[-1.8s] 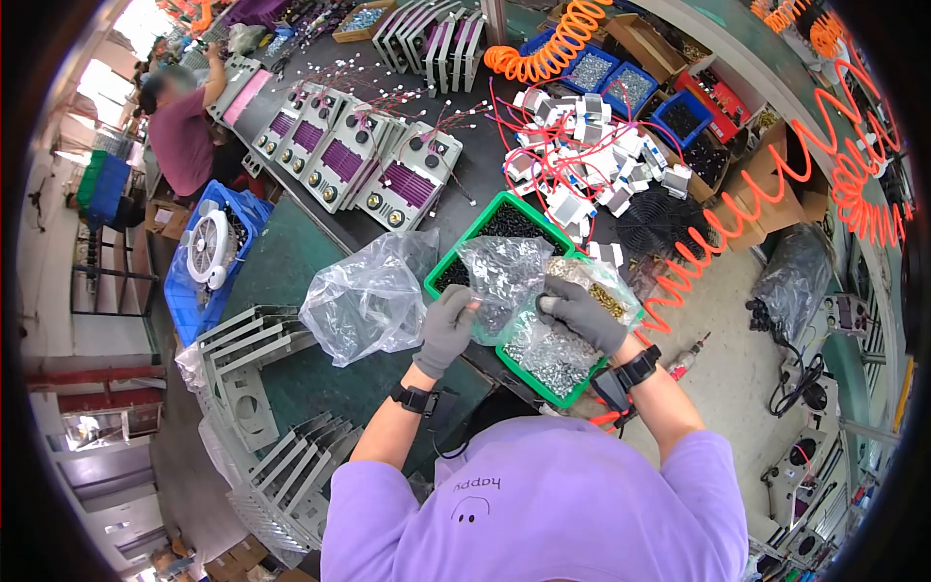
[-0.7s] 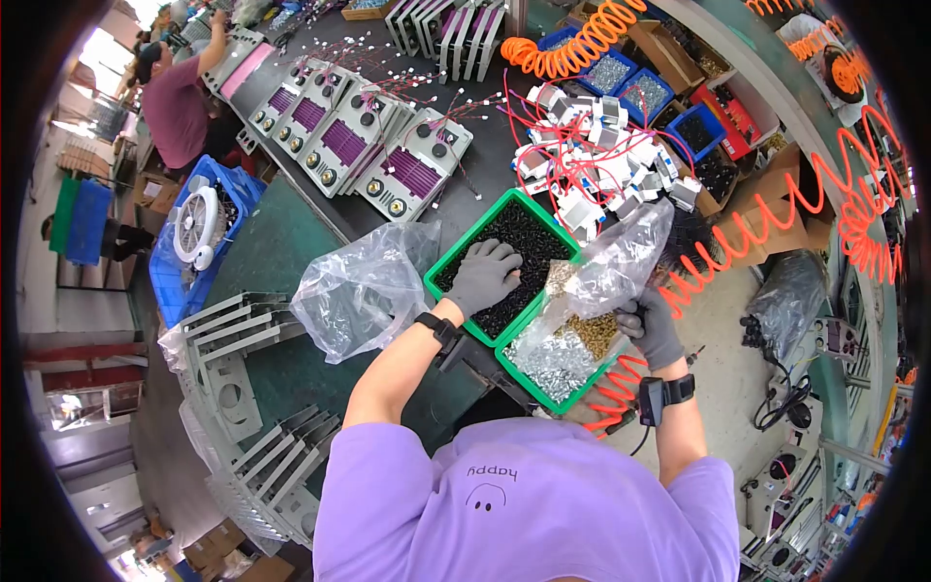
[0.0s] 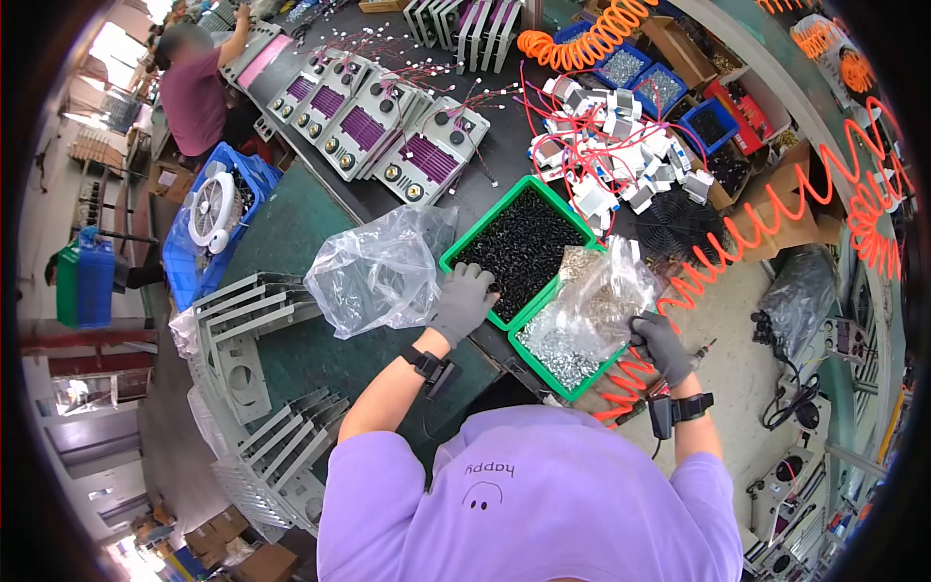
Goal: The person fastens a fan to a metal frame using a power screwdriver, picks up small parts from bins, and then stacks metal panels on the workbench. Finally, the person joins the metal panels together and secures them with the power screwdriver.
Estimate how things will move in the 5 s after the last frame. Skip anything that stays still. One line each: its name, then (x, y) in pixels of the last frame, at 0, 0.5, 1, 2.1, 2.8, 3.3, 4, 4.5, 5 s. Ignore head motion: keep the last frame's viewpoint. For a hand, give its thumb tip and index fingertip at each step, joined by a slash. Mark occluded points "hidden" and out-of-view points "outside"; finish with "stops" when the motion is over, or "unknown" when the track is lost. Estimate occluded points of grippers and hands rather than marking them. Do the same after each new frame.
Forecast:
small clear plastic bag: (611, 294) (625, 265) (643, 276) (672, 260) stops
large clear plastic bag: (378, 272) (378, 272) (378, 272) (378, 272) (378, 272) (378, 272) (378, 272) (384, 290) (394, 289)
small bunch of black rings: hidden hidden (574, 288) (578, 293) (536, 264) (516, 263) (494, 265) (507, 299) (507, 299)
handful of black plastic parts: hidden hidden hidden hidden hidden hidden (375, 285) (397, 284) (414, 284)
left hand: (497, 293)/(490, 284) (498, 286)/(494, 279) (551, 241)/(553, 233) (546, 229)/(547, 217) (513, 271)/(513, 259) (475, 269)/(490, 255) (369, 304)/(373, 293) (421, 277)/(418, 258) (369, 269)/(392, 242)
right hand: (635, 322)/(630, 329) (592, 311)/(587, 298) (579, 296)/(575, 290) (583, 298)/(576, 291) (548, 268)/(548, 266) (507, 272)/(515, 266) (475, 282)/(465, 263) (380, 344)/(364, 319) (386, 327)/(381, 274)

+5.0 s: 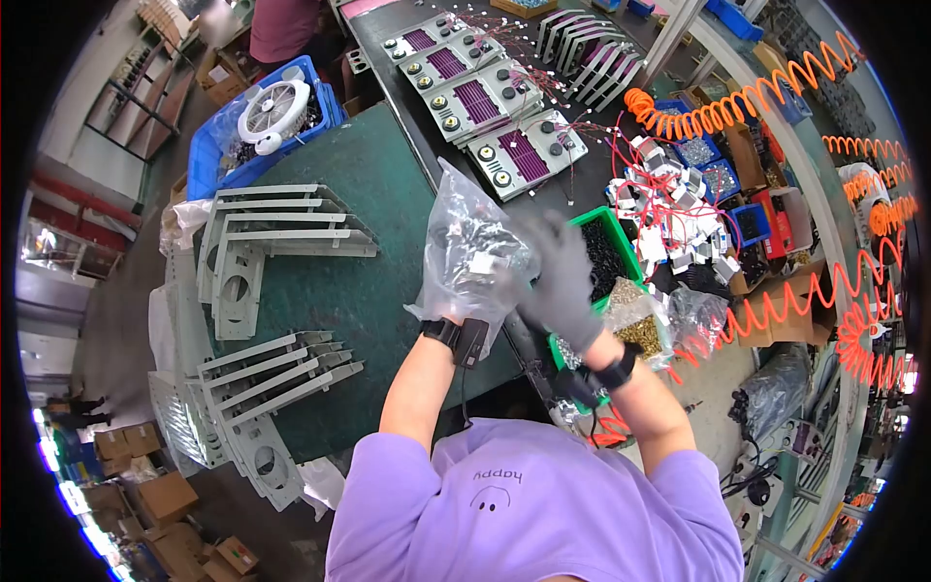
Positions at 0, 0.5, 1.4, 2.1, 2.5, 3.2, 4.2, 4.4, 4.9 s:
large clear plastic bag: (473, 255) (496, 247) (702, 309) (702, 341) (702, 366) (709, 436) (681, 413) (675, 421) (682, 426)
handful of black plastic parts: (483, 259) (495, 242) (538, 266) (581, 263) stops
left hand: (458, 226)/(486, 211) (489, 233)/(516, 224) (546, 245)/(553, 238) (489, 218)/(504, 246) (525, 252)/(536, 238) (492, 243)/(495, 229) (671, 427)/(676, 417) (667, 422)/(674, 418) (684, 433)/(688, 427)
right hand: (497, 278)/(515, 226) (545, 218)/(541, 214) (730, 356)/(725, 342) (733, 392)/(733, 379) (723, 417)/(722, 408) (713, 477)/(722, 466) (696, 438)/(696, 422) (690, 443)/(690, 428) (688, 443)/(686, 429)

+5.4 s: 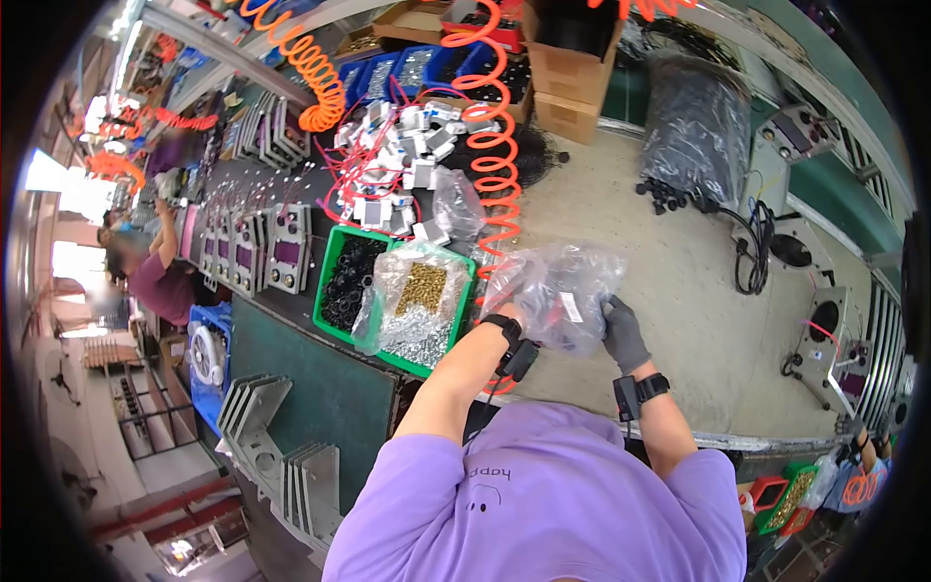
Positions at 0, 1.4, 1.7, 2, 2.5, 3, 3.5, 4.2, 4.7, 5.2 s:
large clear plastic bag: (557, 297) (600, 286) (609, 286) (642, 296) (684, 350) (679, 437) (644, 401) (614, 483) (620, 550) outside
left hand: (570, 285)/(571, 271) (323, 306)/(324, 303) (280, 292)/(286, 289) (270, 261)/(279, 259) (271, 140)/(282, 140) outside (444, 189)/(458, 163) (582, 457)/(602, 454) (623, 549)/(636, 542) outside
right hand: (601, 306)/(589, 296) (649, 338)/(647, 311) (658, 346)/(648, 322) (691, 369)/(682, 346) (712, 427)/(717, 399) (682, 509)/(695, 483) (652, 469)/(656, 452) (630, 500)/(638, 486) (606, 577)/(618, 564) outside

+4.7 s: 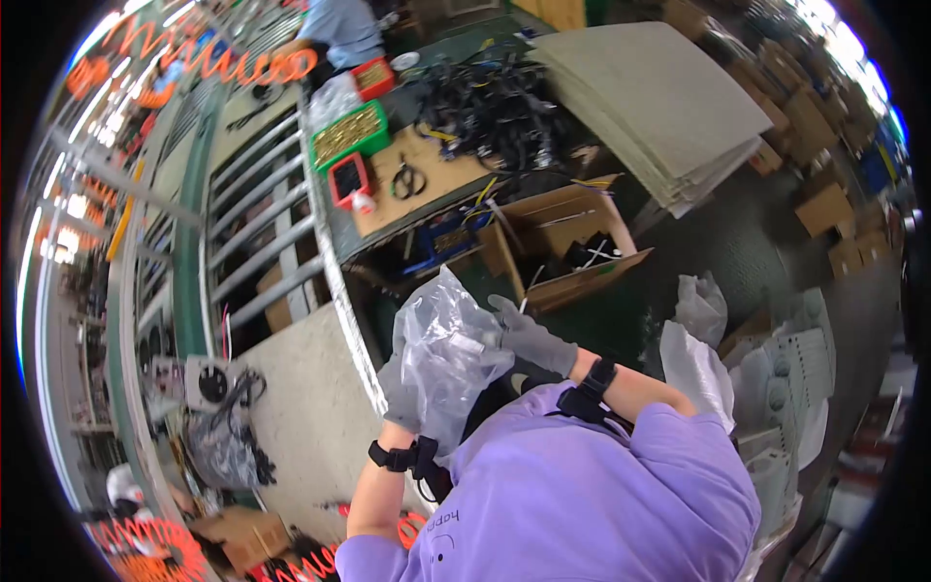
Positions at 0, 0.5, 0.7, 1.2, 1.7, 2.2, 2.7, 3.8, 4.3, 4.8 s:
large clear plastic bag: (444, 354) (588, 313) (670, 338) (762, 421) (690, 459) (687, 449) hidden hidden hidden hidden
large beige board: (655, 102) (655, 102) (655, 102) (655, 102) (655, 102) (655, 102) (666, 89) (675, 113) (673, 125) (442, 154)
left hand: (434, 359)/(429, 340) (567, 315)/(576, 307) (571, 279)/(578, 280) (616, 208)/(613, 212) (665, 160)/(652, 164) (675, 168)/(654, 152) (670, 165)/(658, 170) (696, 119)/(696, 130) (701, 86)/(689, 78) (276, 306)/(292, 258)
right hand: (484, 330)/(484, 303) (600, 319)/(597, 303) (680, 354)/(690, 334) (758, 433)/(760, 419) (686, 452)/(682, 451) (684, 438)/(680, 443) (695, 422)/(690, 426) (751, 206)/(747, 199) (791, 177)/(775, 169) (702, 53)/(665, 45)

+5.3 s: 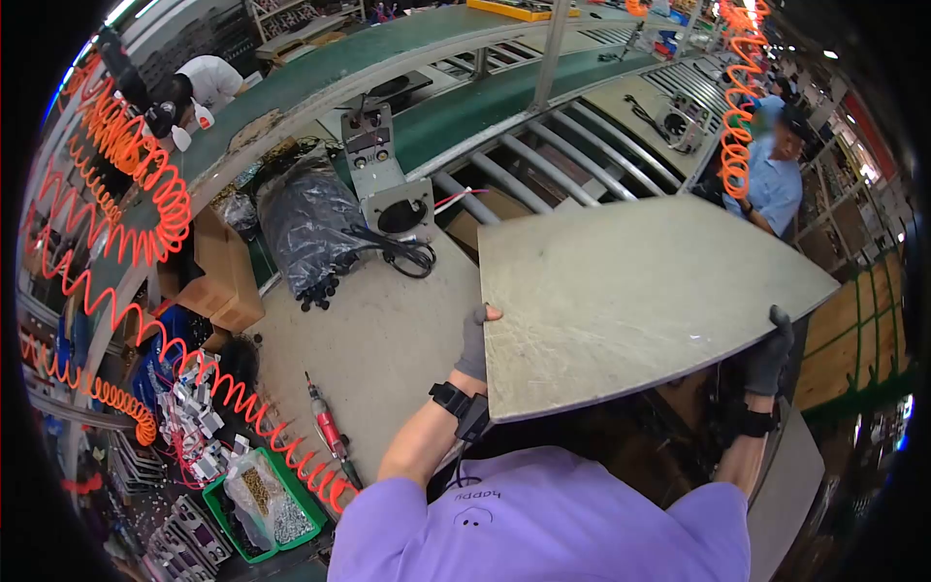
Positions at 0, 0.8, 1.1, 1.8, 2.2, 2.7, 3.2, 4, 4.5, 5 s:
large beige board: (640, 298) (585, 192) (567, 193) (562, 204) (544, 198) stops
metal frame with fan and power cord: (381, 175) (406, 156) (418, 149) (588, 158) (578, 167) stops
plastic bag full of black parts: (310, 223) (310, 223) (310, 223) (310, 223) (310, 223) (310, 223) (310, 231) (282, 251) stops
left hand: (503, 314)/(528, 303) (411, 202)/(396, 183) (415, 154)/(397, 143) (571, 170)/(576, 158) (476, 308)/(470, 294) (322, 371)/(308, 364) (297, 262)/(277, 270) (274, 302)/(261, 305) (289, 422)/(282, 420) outside
right hand: (776, 312)/(763, 295) (678, 191)/(676, 187) (656, 204)/(652, 208) (598, 281)/(604, 250) (596, 288)/(590, 277) (379, 226)/(377, 215) (345, 198)/(360, 194) (304, 241)/(321, 218) (313, 296)/(326, 258) (340, 297)/(340, 283)

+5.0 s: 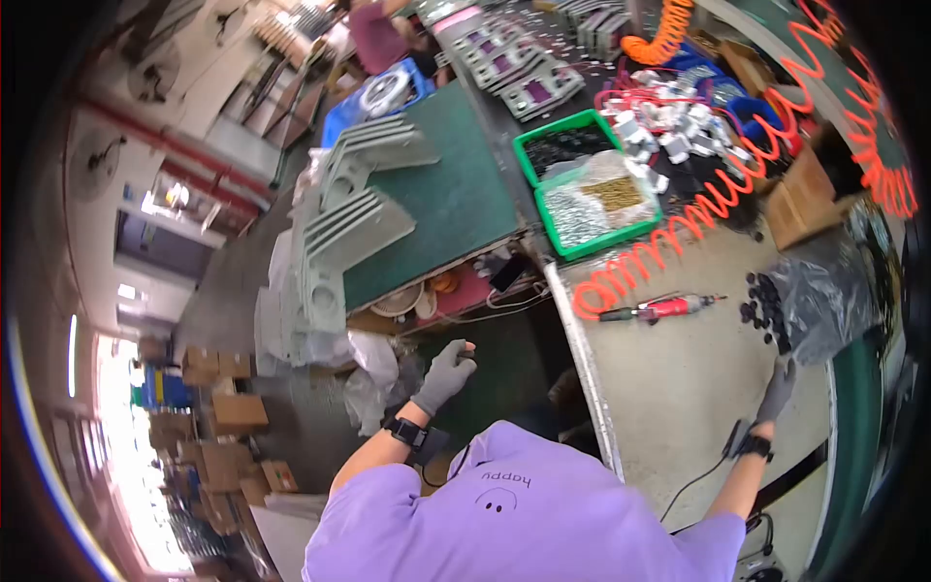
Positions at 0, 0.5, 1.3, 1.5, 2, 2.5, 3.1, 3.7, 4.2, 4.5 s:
stack of grey L-shaped metal panels: (346, 240) (325, 230) (310, 230) (317, 228) (508, 240) (844, 461) (865, 397) (869, 390) hidden hidden
left hand: (471, 362)/(470, 346) (331, 284)/(304, 273) (317, 264)/(308, 260) (318, 268)/(308, 261) (472, 217)/(472, 179) (840, 396)/(848, 367) (864, 376)/(871, 336) (702, 280)/(713, 264) (351, 199)/(331, 183) (345, 178)/(321, 163)
right hand: (780, 361)/(788, 359) (450, 304)/(456, 292) (372, 224)/(364, 198) (383, 233)/(376, 206) (550, 404)/(608, 345) unknown

